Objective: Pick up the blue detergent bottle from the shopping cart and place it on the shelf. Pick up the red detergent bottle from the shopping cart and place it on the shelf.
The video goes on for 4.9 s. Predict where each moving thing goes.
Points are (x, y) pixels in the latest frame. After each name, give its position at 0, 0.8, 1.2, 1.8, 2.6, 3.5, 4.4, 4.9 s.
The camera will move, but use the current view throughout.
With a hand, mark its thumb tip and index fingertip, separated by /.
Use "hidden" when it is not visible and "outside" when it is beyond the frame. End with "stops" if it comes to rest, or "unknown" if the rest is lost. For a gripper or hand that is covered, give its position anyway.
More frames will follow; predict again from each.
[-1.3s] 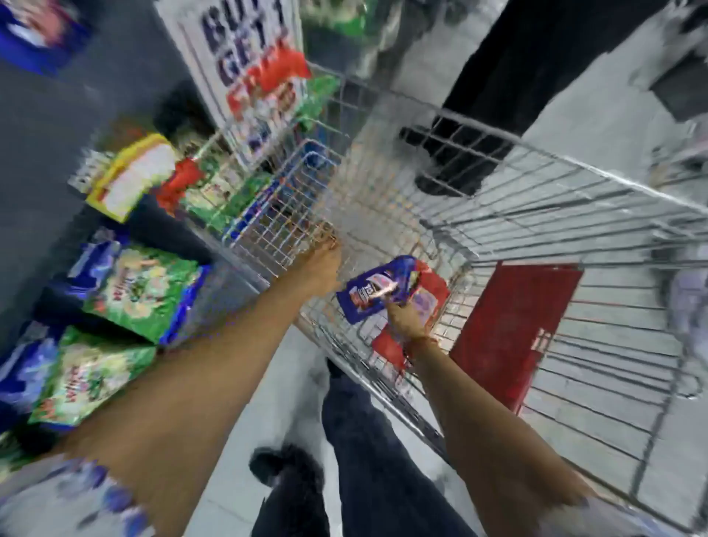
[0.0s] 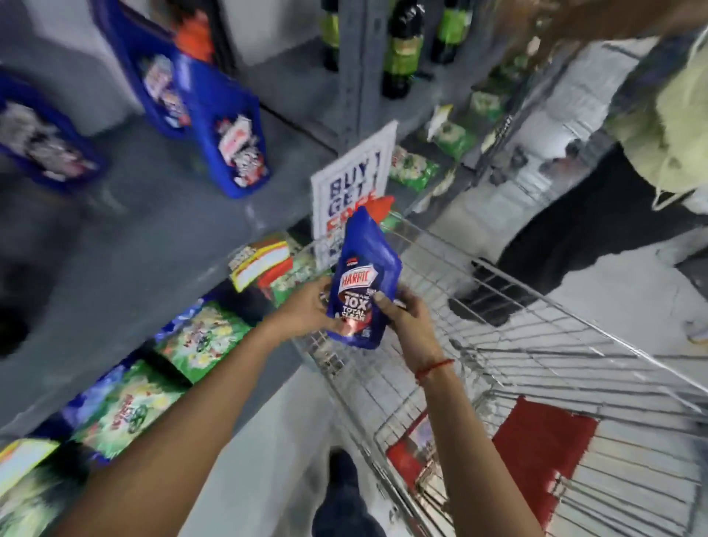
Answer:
blue Harpic bottle with orange cap: (363, 279) (143, 202) (114, 193) (200, 169) stops
red Harpic bottle with white cap: (414, 447) hidden hidden (422, 408) (437, 411) (414, 307) hidden hidden
left hand: (354, 335)/(349, 292) (108, 265)/(60, 240) (90, 259)/(32, 235) (386, 357)/(383, 335) (399, 435)/(408, 435) (398, 363)/(399, 339) outside outside
right hand: (375, 298)/(377, 285) (111, 228)/(107, 190) (141, 212)/(147, 182) (415, 398)/(415, 394) (420, 392)/(429, 411) (423, 288)/(399, 291) outside unknown

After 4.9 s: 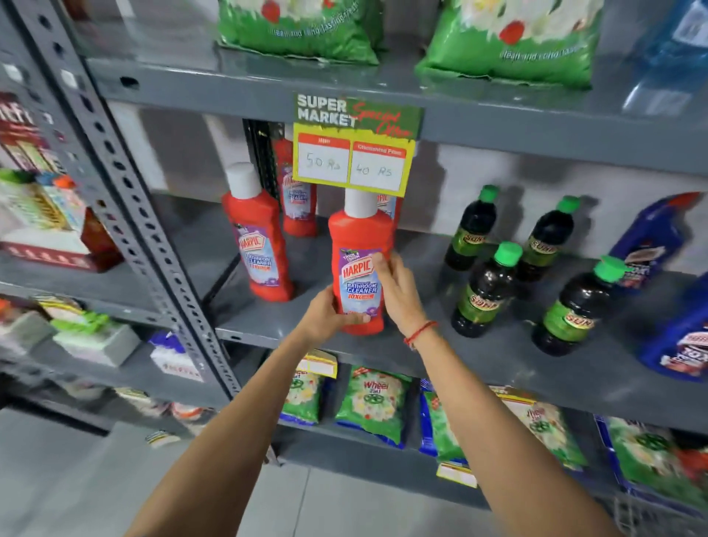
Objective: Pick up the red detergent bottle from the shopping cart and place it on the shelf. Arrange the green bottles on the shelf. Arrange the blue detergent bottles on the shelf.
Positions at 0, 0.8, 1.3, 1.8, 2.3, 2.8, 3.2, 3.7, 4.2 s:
red Harpic bottle with white cap: (258, 238) (258, 238) (258, 238) (256, 241) (253, 238) (260, 253) (260, 253) hidden hidden
dark Sunny bottle with green cap: (575, 310) (575, 310) (575, 310) (575, 310) (575, 310) (575, 310) (572, 305) (565, 306) (556, 306)
left hand: (368, 325)/(358, 297) (353, 319)/(347, 297) (297, 296)/(246, 280) (295, 294)/(257, 279) (292, 305)/(241, 286) (465, 344)/(431, 308) (483, 328)/(457, 312) (475, 334)/(446, 317) (679, 387)/(636, 336)
right hand: (374, 257)/(368, 253) (366, 319)/(371, 294) (355, 318)/(370, 291) (351, 313)/(363, 291) (359, 322)/(374, 292) (543, 348)/(583, 342) (531, 341)/(562, 319) (545, 352)/(571, 322) outside

